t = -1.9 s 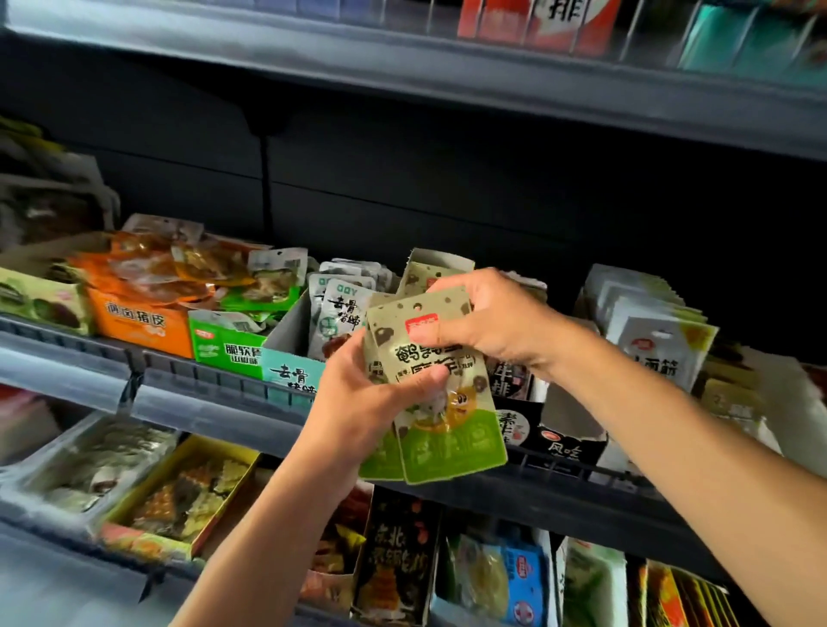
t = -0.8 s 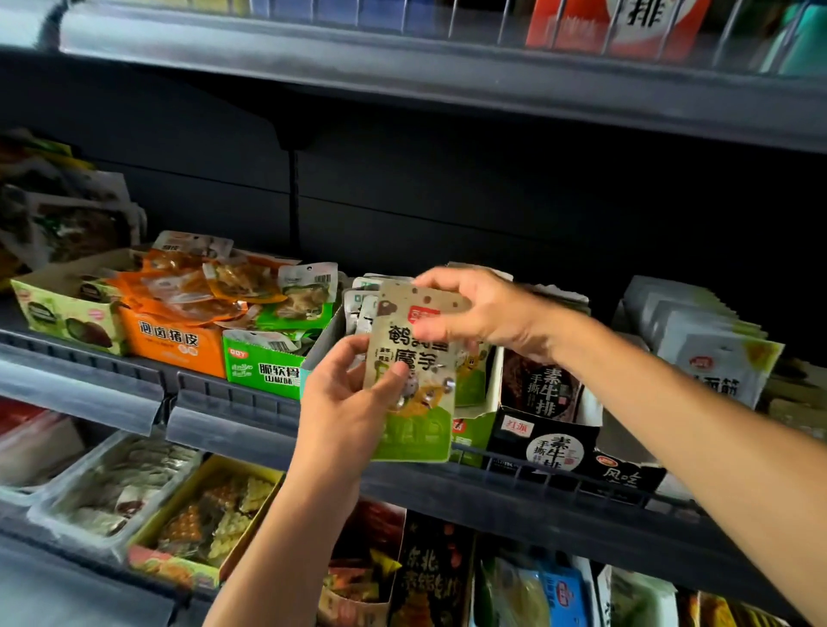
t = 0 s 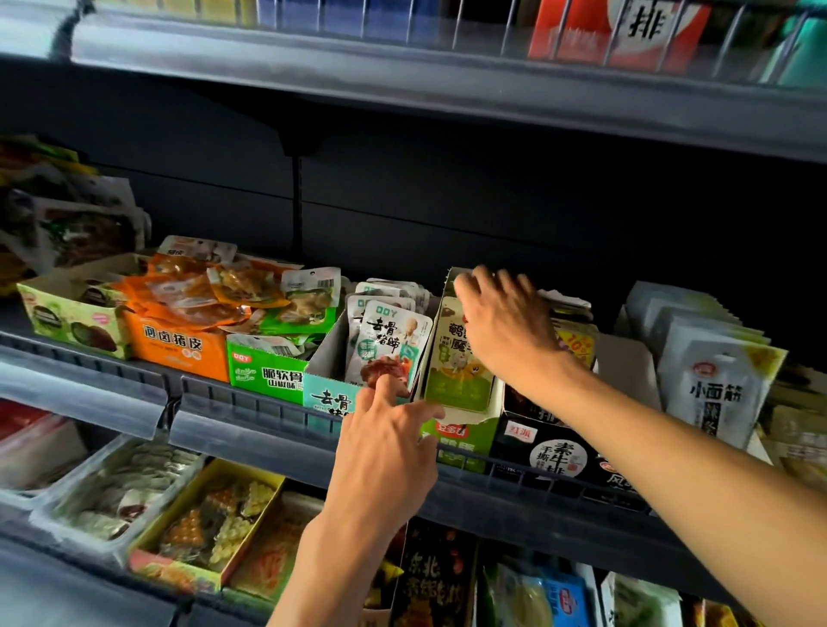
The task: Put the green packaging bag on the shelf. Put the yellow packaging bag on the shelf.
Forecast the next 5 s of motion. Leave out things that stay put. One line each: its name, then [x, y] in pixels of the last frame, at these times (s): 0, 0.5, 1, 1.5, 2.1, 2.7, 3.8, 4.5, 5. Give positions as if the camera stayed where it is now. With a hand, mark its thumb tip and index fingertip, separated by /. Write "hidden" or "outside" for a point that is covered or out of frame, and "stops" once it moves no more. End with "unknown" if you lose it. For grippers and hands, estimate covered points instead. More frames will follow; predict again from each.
left hand: [439, 425]/[447, 392] [427, 429]/[442, 392] outside outside outside outside outside outside outside
right hand: [479, 318]/[460, 291] [466, 367]/[447, 335] outside outside outside outside outside outside outside

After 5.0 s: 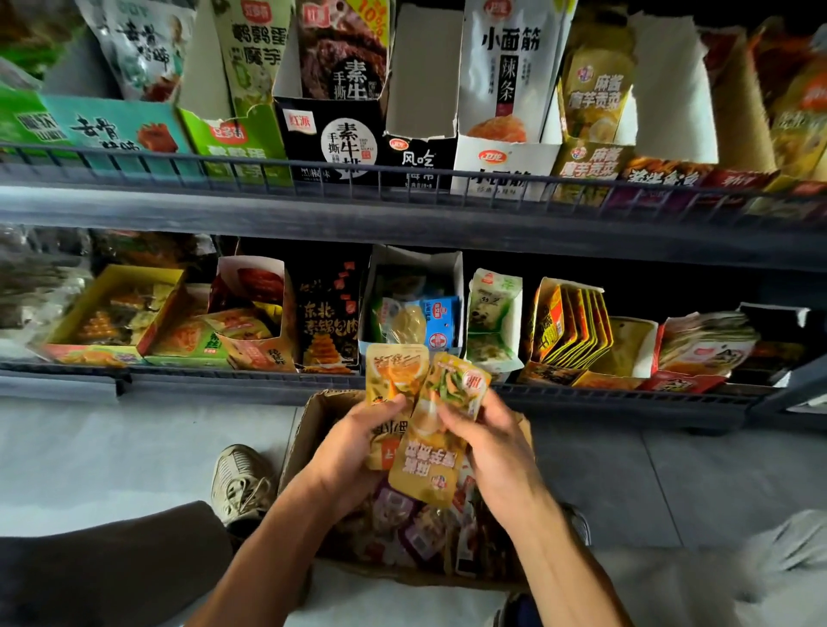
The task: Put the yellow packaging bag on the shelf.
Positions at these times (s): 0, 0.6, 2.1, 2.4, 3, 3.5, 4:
yellow sesame konjac pouch: [439, 429] [467, 296] [668, 28] [616, 75] [596, 98] stops
gold fish snack pouch with orange logo: [392, 398] [405, 261] [441, 166] [449, 164] [442, 145] [501, 147] outside
left hand: [410, 403]/[430, 400] [439, 282]/[425, 239] [475, 183]/[454, 156] [480, 182]/[461, 151] [455, 138]/[460, 133] [494, 193]/[491, 144] [755, 162]/[781, 110]
right hand: [431, 410]/[435, 388] [470, 264]/[478, 232] outside [637, 25]/[632, 6] [471, 192]/[467, 184] [534, 170]/[531, 145] outside

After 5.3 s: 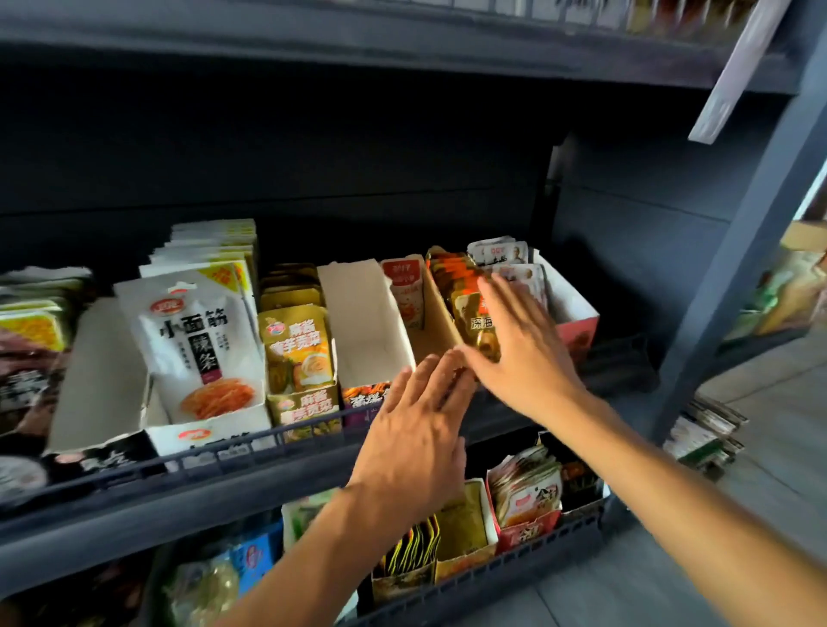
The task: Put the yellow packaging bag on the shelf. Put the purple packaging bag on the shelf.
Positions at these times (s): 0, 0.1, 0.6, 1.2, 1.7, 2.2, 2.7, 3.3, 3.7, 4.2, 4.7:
gold fish snack pouch with orange logo: [478, 323] [489, 320] [476, 319] [483, 327] [484, 329] [444, 243] [380, 403] [484, 324] stops
left hand: [461, 433]/[462, 356] [414, 504]/[407, 413] [294, 553]/[304, 461] [344, 434]/[354, 388] [351, 427]/[361, 375] [365, 386]/[360, 354] [365, 381]/[355, 357] [336, 437]/[349, 395] [303, 470]/[303, 393] outside outside
right hand: [449, 347]/[477, 278] [408, 385]/[438, 312] [477, 330]/[480, 272] [486, 299]/[487, 288] [481, 301]/[485, 305] [484, 263]/[484, 260] [389, 375]/[387, 343] [488, 318]/[483, 300] [427, 384]/[435, 343] outside outside

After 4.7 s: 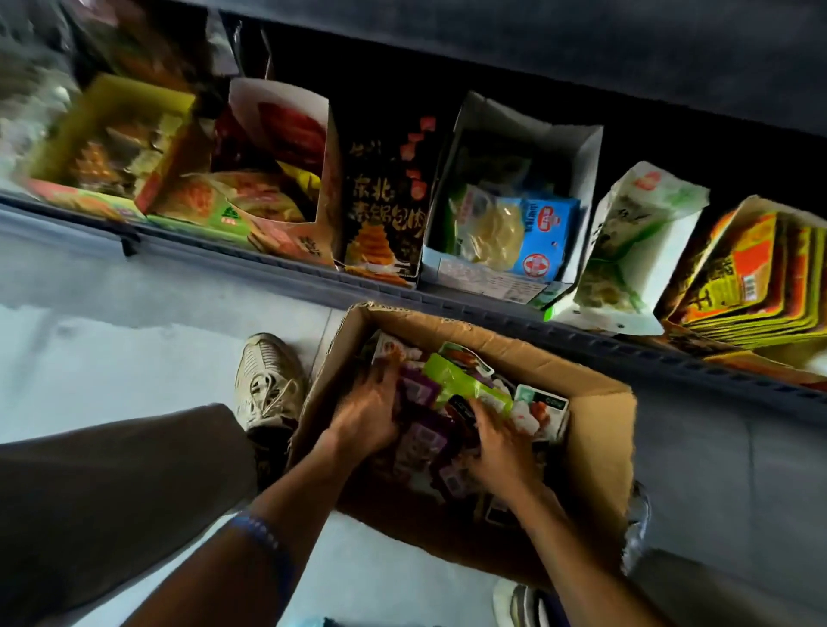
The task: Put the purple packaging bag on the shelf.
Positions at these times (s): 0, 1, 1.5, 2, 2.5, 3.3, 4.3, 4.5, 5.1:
purple and white squid snack pouches: [416, 427] [427, 421] [467, 384] [693, 254] [677, 339] [650, 285] hidden hidden outside
left hand: [409, 414]/[393, 348] [421, 396]/[416, 398] [490, 324]/[489, 309] [598, 400]/[748, 307] [669, 310]/[658, 142] [810, 285]/[723, 215] unknown
right hand: [459, 449]/[474, 395] [487, 431]/[498, 390] [506, 406]/[501, 355] [718, 343]/[631, 325] [780, 353]/[749, 211] outside/[804, 214] unknown

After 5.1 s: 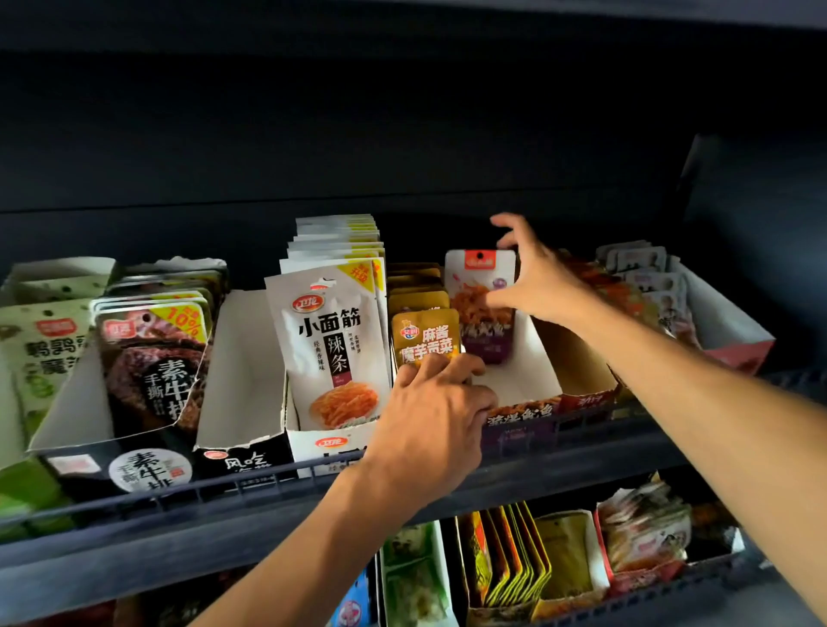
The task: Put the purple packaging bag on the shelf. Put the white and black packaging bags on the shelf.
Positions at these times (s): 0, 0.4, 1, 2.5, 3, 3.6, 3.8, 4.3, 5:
left hand: [482, 402]/[494, 397] [480, 407]/[493, 401] outside outside outside outside outside outside outside
right hand: [489, 299]/[484, 231] [499, 306]/[479, 245] outside/[421, 585] outside outside outside outside outside outside

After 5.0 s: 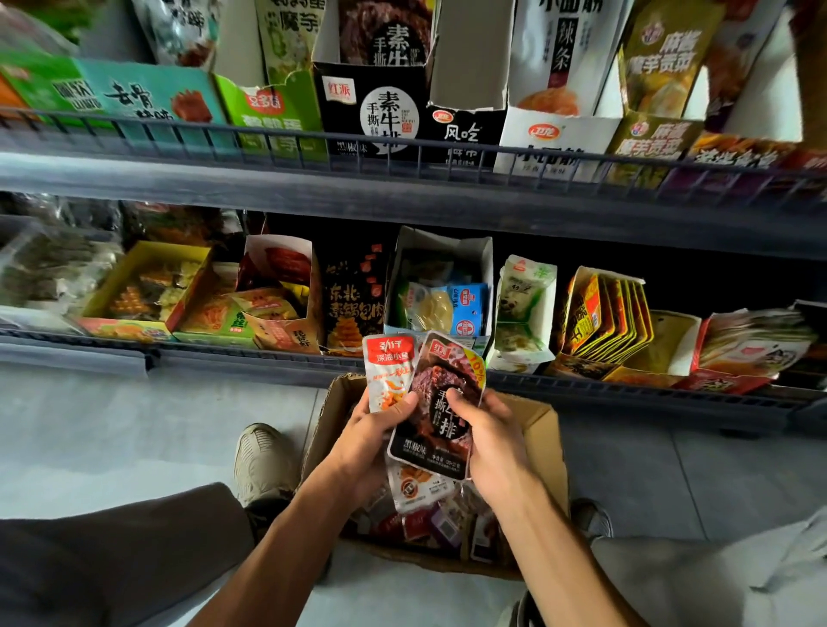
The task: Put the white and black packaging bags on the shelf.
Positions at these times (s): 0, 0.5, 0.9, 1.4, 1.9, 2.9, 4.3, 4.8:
black vegetarian steak pouch: [438, 406] [482, 211] outside outside [389, 45] stops
bunch of white and red fish snack pouches: [394, 407] [359, 222] [263, 122] [301, 85] [549, 135] [669, 81] [671, 55] [666, 67]
white and red fish snack pouch: hidden [417, 154] [306, 48] [353, 4] outside [795, 38] hidden hidden
white and red fish snack pouch: hidden hidden [360, 64] [506, 81] [695, 102] [796, 8] outside [791, 45]
left hand: [423, 408]/[418, 385] [398, 238]/[388, 197] [291, 97]/[276, 79] [348, 70]/[330, 51] [614, 123]/[582, 96] [737, 60]/[689, 51] [751, 19]/[704, 24] [740, 38]/[699, 38]
right hand: [444, 392]/[448, 381] [523, 198]/[523, 189] outside outside outside outside outside [825, 8]/outside

